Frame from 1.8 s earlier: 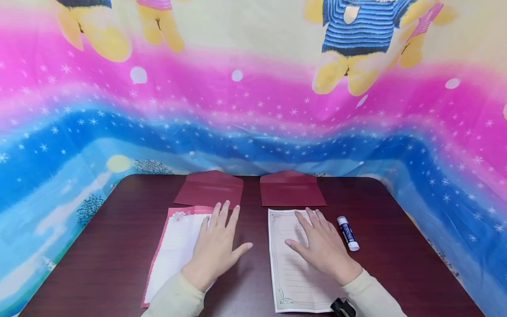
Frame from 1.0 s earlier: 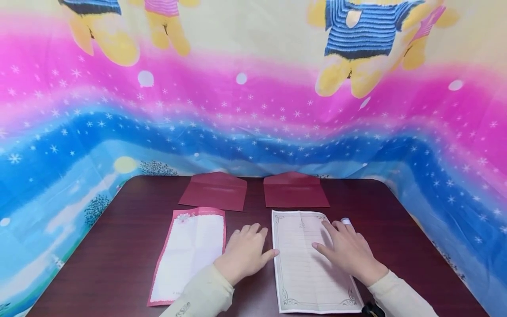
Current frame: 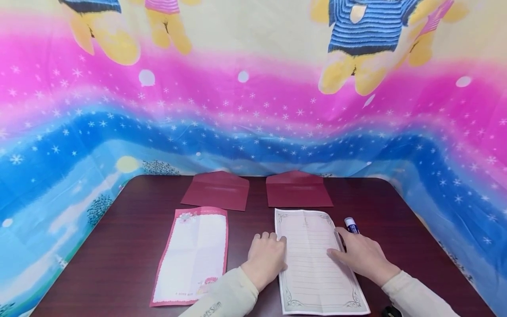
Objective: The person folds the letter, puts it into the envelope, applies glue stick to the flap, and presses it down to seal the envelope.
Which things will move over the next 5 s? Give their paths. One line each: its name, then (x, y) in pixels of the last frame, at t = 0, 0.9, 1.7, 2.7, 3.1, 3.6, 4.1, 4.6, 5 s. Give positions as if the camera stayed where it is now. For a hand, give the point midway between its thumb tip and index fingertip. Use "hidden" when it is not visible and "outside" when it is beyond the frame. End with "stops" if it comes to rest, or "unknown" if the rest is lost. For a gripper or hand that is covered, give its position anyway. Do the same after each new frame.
cream lined letter paper: (315, 259) (315, 257) (315, 247) (305, 242) (303, 236) (306, 242) (305, 260) (303, 267) (305, 276)
left hand: (287, 255) (285, 261) (279, 237) (277, 233) (274, 232) (270, 231) (268, 241) (267, 247) (286, 254)
right hand: (336, 242) (337, 243) (340, 234) (331, 235) (331, 234) (333, 236) (331, 233) (326, 236) (318, 243)

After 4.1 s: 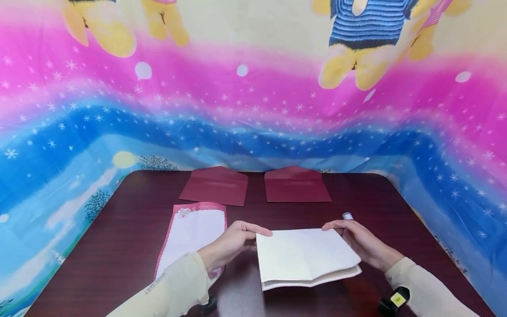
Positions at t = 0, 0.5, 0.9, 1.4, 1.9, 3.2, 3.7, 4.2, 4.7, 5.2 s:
cream lined letter paper: (306, 255) (304, 262) (306, 271) (306, 275) (302, 262) (300, 240) (306, 255) (305, 259) (303, 269) (303, 272)
left hand: (268, 237) (267, 242) (285, 249) (289, 266) (284, 255) (283, 239) (284, 243) (283, 246) (287, 255) (291, 267)
right hand: (330, 228) (325, 231) (317, 238) (309, 239) (318, 223) (318, 240) (322, 241) (317, 240) (312, 240) (308, 238)

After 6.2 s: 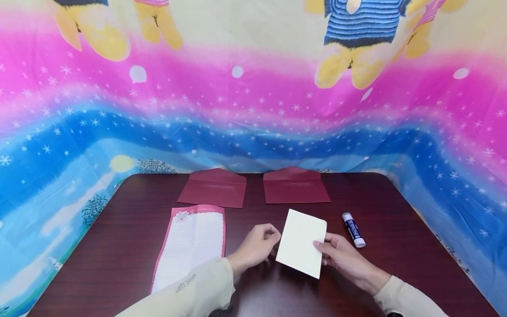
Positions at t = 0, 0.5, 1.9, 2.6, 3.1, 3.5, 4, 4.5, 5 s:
cream lined letter paper: (302, 243) (310, 236) (309, 237) (308, 236) (310, 233) (311, 234) (311, 230) (313, 228) (318, 227)
dark red envelope: (295, 187) (295, 187) (291, 200) (289, 201) (289, 198) (291, 196) (283, 220) (287, 226) (290, 227)
left hand: (284, 238) (280, 207) (271, 214) (262, 211) (264, 203) (269, 197) (267, 198) (279, 204) (279, 205)
right hand: (313, 244) (322, 237) (321, 235) (320, 236) (322, 232) (323, 233) (324, 228) (328, 224) (332, 224)

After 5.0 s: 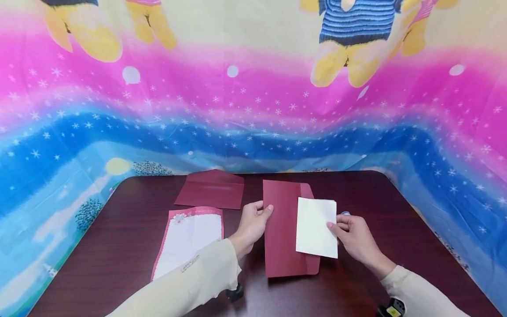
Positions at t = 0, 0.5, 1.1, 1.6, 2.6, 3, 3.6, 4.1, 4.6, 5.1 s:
dark red envelope: (288, 228) (289, 230) (290, 231) (288, 231) (291, 232) (292, 232) (298, 232) (301, 231) (308, 232) (307, 232)
left hand: (276, 205) (277, 207) (274, 207) (272, 206) (277, 212) (277, 215) (277, 214) (283, 220) (290, 226) (289, 224)
right hand: (330, 223) (329, 221) (332, 215) (330, 216) (326, 220) (323, 220) (317, 221) (314, 222) (322, 221) (319, 221)

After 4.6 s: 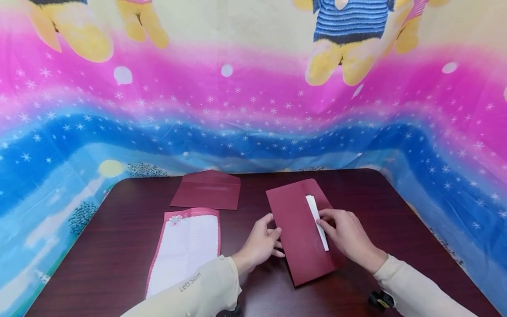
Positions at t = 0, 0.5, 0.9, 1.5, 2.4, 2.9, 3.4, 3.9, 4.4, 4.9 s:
cream lined letter paper: (316, 222) (314, 220) (311, 217) (309, 209) hidden hidden hidden hidden hidden hidden
dark red envelope: (305, 232) (304, 231) (303, 232) (304, 231) (292, 224) (281, 211) (278, 208) (286, 211) (285, 215) (284, 229)
left hand: (287, 226) (286, 224) (284, 222) (285, 224) (279, 225) (275, 225) (278, 228) (258, 218) (249, 220) (247, 234)
right hand: (319, 220) (316, 220) (310, 220) (312, 215) (314, 216) (327, 216) (325, 222) (330, 218) (328, 215) (323, 228)

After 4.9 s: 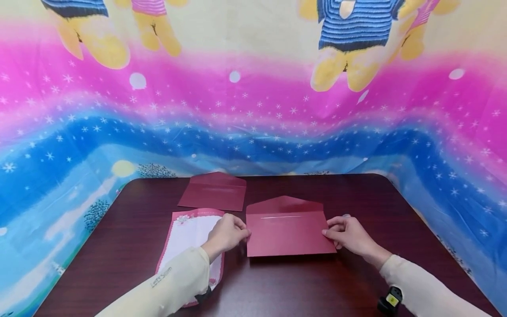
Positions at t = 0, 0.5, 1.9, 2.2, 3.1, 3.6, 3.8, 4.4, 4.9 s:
blue and white glue stick: (347, 216) (347, 216) (347, 216) (347, 216) (347, 216) (351, 231) (351, 231) (350, 228) (334, 225)
left hand: (251, 235) (249, 243) (252, 230) (256, 226) (280, 225) (291, 238) (293, 245) (289, 249) (276, 247)
right hand: (326, 231) (322, 238) (319, 237) (319, 236) (336, 226) (352, 227) (355, 230) (355, 232) (339, 230)

